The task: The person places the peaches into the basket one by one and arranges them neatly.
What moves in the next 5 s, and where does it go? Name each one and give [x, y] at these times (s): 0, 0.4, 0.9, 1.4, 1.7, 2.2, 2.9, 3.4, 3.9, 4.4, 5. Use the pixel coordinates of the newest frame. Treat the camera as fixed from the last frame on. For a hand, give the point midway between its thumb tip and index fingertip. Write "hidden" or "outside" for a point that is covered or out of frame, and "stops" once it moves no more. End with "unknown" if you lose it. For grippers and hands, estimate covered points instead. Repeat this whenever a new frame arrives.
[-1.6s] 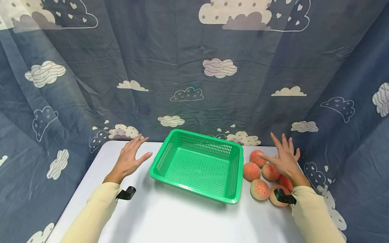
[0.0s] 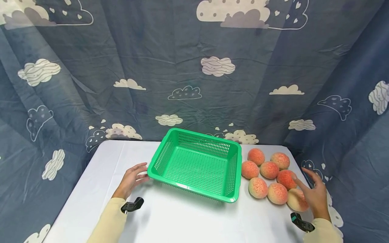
pale yellow-pink peach: [297, 200] [297, 200] [297, 200] [298, 199] [298, 200] [298, 199] [305, 196] [288, 174] [253, 154] [226, 143] [203, 138]
left hand: [152, 164] [156, 166] [156, 167] [157, 167] [157, 167] [158, 168] stops
right hand: [304, 171] [308, 181] [305, 188] [302, 192] [303, 195] [303, 195] [311, 191] [294, 170] [259, 152] [231, 140] [207, 137]

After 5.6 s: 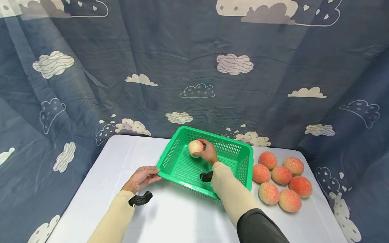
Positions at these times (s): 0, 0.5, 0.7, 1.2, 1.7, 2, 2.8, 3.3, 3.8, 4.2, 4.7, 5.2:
right hand: [201, 146] [199, 149] [199, 149] [197, 147] [199, 146] [204, 146] [238, 157] [268, 172] [286, 190] [287, 196] [290, 196] [290, 196]

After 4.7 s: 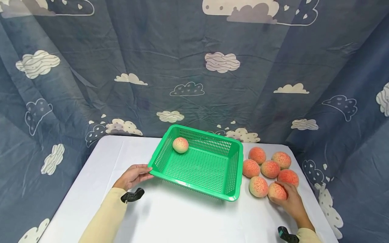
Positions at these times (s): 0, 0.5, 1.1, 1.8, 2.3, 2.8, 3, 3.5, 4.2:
pink-orange peach: [278, 192] [279, 193] [280, 188] [266, 173] [249, 159] [230, 151] [223, 150] [209, 144] [197, 150]
right hand: [278, 189] [278, 188] [280, 183] [268, 168] [251, 156] [232, 151] [225, 149] [211, 144] [201, 149]

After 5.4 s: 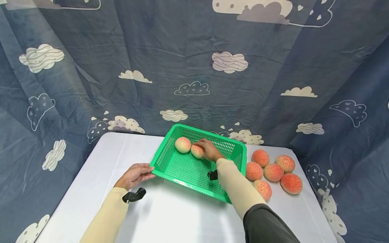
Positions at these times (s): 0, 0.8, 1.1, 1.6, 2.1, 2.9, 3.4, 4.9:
speckled yellow-pink peach: [263, 190] [263, 190] [263, 190] [263, 190] [263, 190] [263, 190] [266, 192] [270, 184]
right hand: [202, 150] [210, 149] [218, 153] [237, 158] [257, 167] [269, 185] [267, 187] [273, 180]

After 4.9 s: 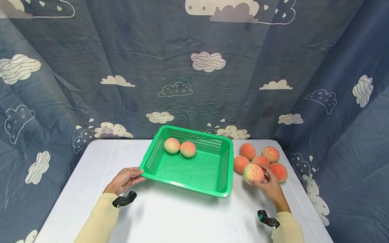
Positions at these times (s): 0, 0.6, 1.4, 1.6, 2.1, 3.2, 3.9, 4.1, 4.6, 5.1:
speckled yellow-pink peach: [253, 174] [247, 161] [219, 149] [214, 148] [206, 150] [204, 153] stops
right hand: [258, 171] [252, 159] [223, 147] [217, 146] [210, 149] [209, 152] [211, 150] [214, 153] [226, 159] [243, 157]

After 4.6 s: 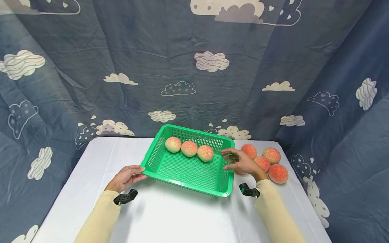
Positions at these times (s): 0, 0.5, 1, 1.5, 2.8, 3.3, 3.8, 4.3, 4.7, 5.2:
reddish-orange peach: [241, 169] [241, 169] [241, 169] [243, 165] [244, 161] [249, 158] [237, 156] [218, 155] [205, 148] [191, 145]
right hand: [227, 159] [245, 157] [249, 158] [246, 161] [250, 157] [253, 154] [240, 151] [222, 150] [207, 145] [195, 142]

